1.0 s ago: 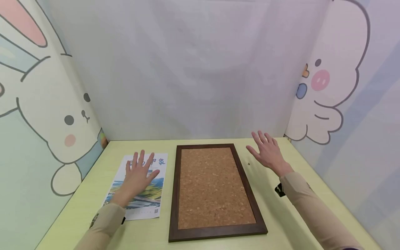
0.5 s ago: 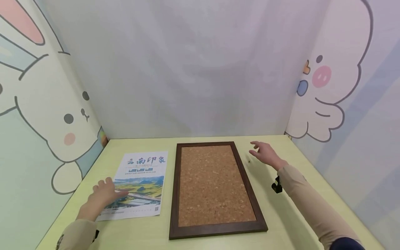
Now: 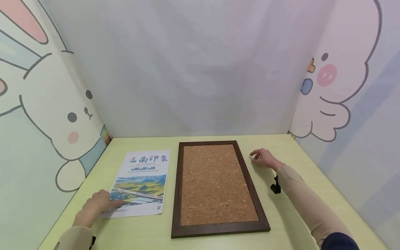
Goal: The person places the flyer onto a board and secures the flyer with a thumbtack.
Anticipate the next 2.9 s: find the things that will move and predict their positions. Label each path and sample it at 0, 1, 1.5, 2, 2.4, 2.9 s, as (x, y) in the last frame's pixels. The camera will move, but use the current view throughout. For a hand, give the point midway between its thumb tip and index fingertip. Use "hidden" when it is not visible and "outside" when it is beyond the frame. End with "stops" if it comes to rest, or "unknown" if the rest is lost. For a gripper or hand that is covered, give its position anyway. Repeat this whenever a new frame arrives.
landscape flyer with blue Chinese lettering: (140, 181) (145, 181) (145, 174) (149, 162) (149, 161) (171, 160)
small metal thumbtack: (252, 160) (250, 159) (250, 159) (251, 159) (237, 159) (237, 158)
left hand: (109, 203) (112, 203) (114, 190) (121, 178) (121, 177) (144, 174)
right hand: (253, 160) (252, 162) (253, 162) (253, 162) (240, 162) (240, 162)

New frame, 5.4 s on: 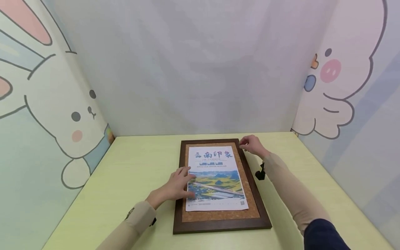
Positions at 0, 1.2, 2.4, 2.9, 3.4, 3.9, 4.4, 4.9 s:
small metal thumbtack: (240, 147) (212, 145) stops
right hand: (241, 147) (212, 147) stops

